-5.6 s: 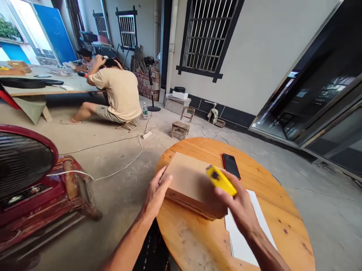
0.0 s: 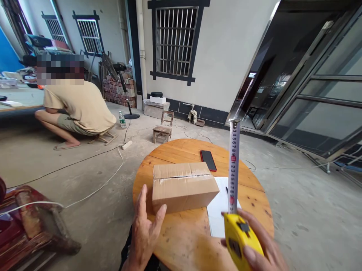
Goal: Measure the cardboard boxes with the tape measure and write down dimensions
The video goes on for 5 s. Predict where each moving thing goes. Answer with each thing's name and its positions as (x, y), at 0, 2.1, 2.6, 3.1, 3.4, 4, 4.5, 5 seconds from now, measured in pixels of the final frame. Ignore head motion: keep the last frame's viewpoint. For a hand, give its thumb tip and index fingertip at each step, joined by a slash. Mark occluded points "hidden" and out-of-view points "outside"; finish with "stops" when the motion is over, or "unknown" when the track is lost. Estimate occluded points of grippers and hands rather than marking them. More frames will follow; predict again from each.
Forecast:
brown cardboard box: (183, 187) (179, 186) (178, 181) stops
yellow tape measure: hidden hidden hidden (176, 214) (169, 182) (165, 168) stops
black pen: (227, 190) (227, 190) (227, 190) (227, 190) (227, 190) (237, 205) (282, 212) (276, 216)

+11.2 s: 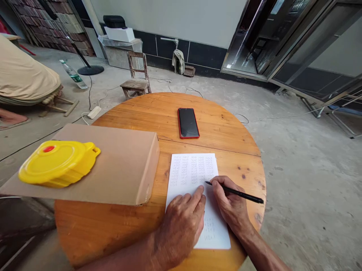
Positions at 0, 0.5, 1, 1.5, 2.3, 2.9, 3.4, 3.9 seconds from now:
black pen: (235, 192) (232, 192) (237, 192) (235, 190) (234, 191) (243, 193) (222, 203) (210, 207)
left hand: (199, 209)/(207, 194) (199, 210)/(207, 195) (198, 210)/(207, 196) (198, 210)/(207, 196) (198, 210)/(207, 196) (198, 210)/(207, 197) (194, 227)/(200, 218) (181, 248)/(190, 231)
right hand: (215, 181)/(212, 186) (213, 182)/(209, 187) (216, 181)/(213, 186) (215, 181)/(211, 185) (215, 181)/(211, 186) (221, 178)/(218, 179) (220, 189)/(208, 178) (235, 212)/(222, 197)

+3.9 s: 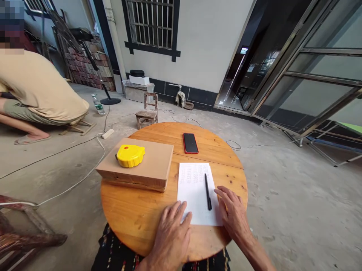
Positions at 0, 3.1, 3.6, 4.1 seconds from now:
brown cardboard box: (139, 164) (139, 164) (159, 183) (155, 183)
yellow tape measure: (131, 155) hidden (187, 175) (194, 174)
left hand: (188, 226)/(194, 215) (91, 199)/(84, 183) (104, 182)/(101, 166) (108, 181)/(110, 168)

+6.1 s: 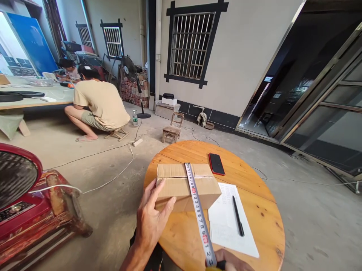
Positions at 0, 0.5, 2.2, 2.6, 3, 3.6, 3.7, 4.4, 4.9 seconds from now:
brown cardboard box: (187, 187) (186, 188) (178, 181) stops
yellow tape measure: hidden (235, 220) hidden (184, 233) (172, 183) (176, 175) stops
black pen: (238, 216) (238, 216) (238, 216) (238, 216) (238, 216) (239, 220) (240, 222) (298, 242) (260, 217)
left hand: (170, 196)/(165, 181) (164, 203)/(155, 188) unknown

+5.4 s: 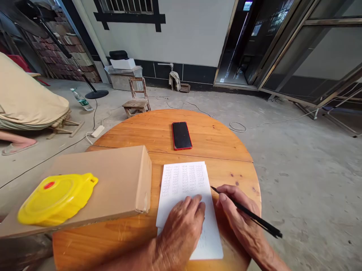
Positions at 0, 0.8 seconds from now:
black pen: (247, 212) (227, 197)
right hand: (221, 193)/(218, 193) (207, 187)/(207, 194)

